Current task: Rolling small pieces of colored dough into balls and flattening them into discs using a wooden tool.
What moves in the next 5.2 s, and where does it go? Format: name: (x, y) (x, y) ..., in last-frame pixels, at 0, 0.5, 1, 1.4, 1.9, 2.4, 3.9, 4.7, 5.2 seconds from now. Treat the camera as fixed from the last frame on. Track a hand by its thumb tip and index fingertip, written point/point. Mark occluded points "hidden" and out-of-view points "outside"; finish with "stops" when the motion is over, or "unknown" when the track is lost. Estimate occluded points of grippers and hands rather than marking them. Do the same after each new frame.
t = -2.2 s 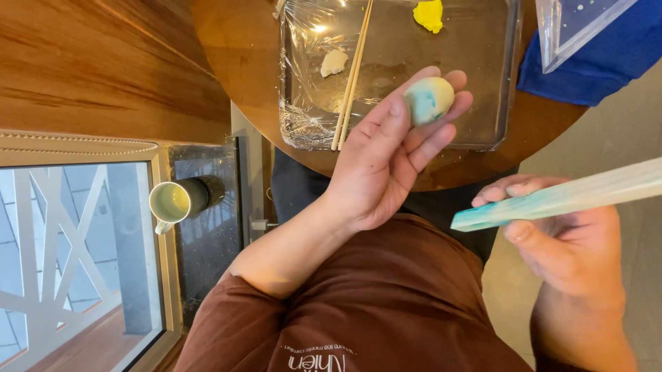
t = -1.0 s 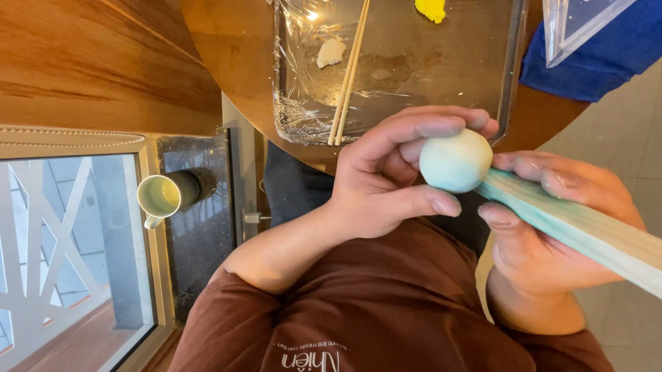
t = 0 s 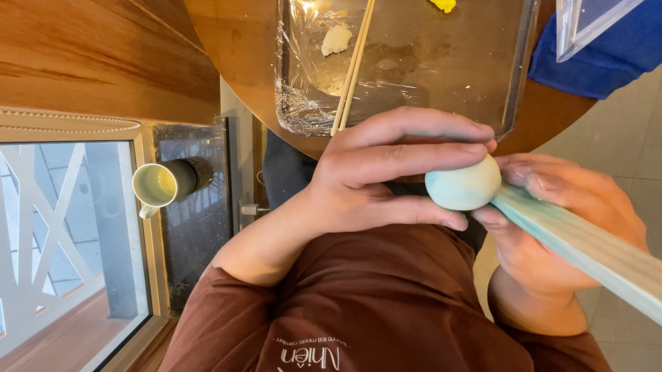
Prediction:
white and blue dough ball: (463, 181) (460, 186) (456, 193) (455, 200) (451, 186) (450, 178) (442, 205) (433, 199) (413, 196)
blue-stained wooden shaping tool: (584, 244) (581, 253) (577, 254) (575, 267) (570, 264) (565, 257) (562, 275) (526, 251) (468, 219)
left hand: (464, 225)/(476, 153) (457, 236)/(461, 164) (450, 245)/(464, 153) (449, 253)/(459, 136) (435, 237)/(455, 135) (436, 227)/(453, 131) (447, 229)/(470, 174) (433, 217)/(454, 165) (418, 210)/(441, 96)
right hand: (481, 206)/(530, 184) (472, 204)/(518, 177) (466, 205)/(505, 178) (465, 212)/(505, 184) (454, 208)/(496, 180) (450, 201)/(491, 176) (446, 200)/(482, 182) (446, 208)/(473, 184) (459, 213)/(475, 191)

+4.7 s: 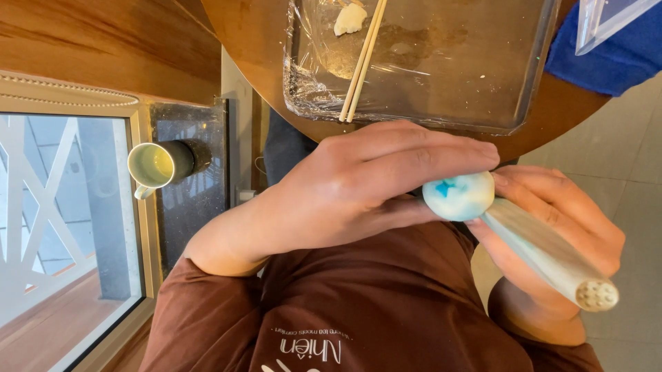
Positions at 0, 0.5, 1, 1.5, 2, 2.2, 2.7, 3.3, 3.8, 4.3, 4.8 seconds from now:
white and blue dough ball: (458, 194) (440, 191) (452, 184) (433, 116) (432, 117) (437, 119) (428, 116) (435, 115) (448, 145) (419, 100) (405, 93)
blue-stained wooden shaping tool: (543, 251) (482, 216) (591, 217) (593, 197) (587, 196) (584, 193) (583, 191) (581, 186) (579, 178) (577, 96) (515, 74)
left hand: (456, 214)/(485, 160) (441, 205)/(483, 85) (438, 221)/(473, 121) (405, 121)/(445, 98) (410, 124)/(447, 108) (405, 126)/(452, 100) (382, 97)/(461, 109) (397, 112)/(453, 100) (447, 198)/(444, 108) (415, 114)/(416, 64) (385, 94)/(399, 54)
right hand: (460, 204)/(492, 181) (473, 210)/(493, 188) (562, 252)/(565, 202) (568, 223)/(585, 195) (563, 217)/(577, 184) (559, 218)/(576, 174) (552, 216)/(570, 176) (544, 211)/(570, 168) (509, 190)/(545, 149) (507, 146)/(533, 126) (516, 139)/(522, 102)

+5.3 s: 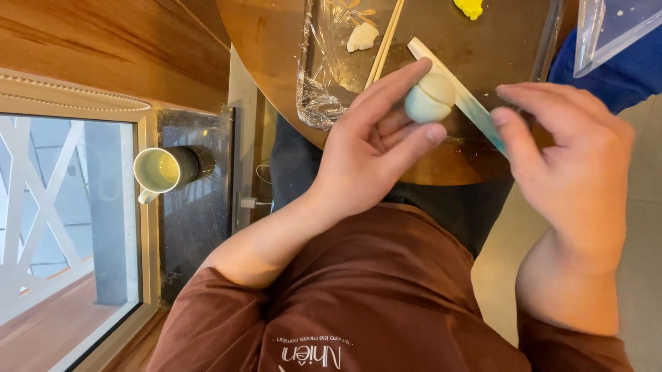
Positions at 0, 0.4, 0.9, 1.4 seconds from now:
white and blue dough ball: (430, 98) (453, 125) (392, 97) (328, 75)
blue-stained wooden shaping tool: (463, 100) (451, 87) (451, 87) (454, 75)
left hand: (431, 130)/(429, 70) (455, 153)/(454, 101) (375, 115)/(385, 74) (324, 95)/(318, 52)
right hand: (503, 109)/(505, 93) (466, 123)/(480, 79) (467, 116)/(485, 72) (493, 115)/(500, 56)

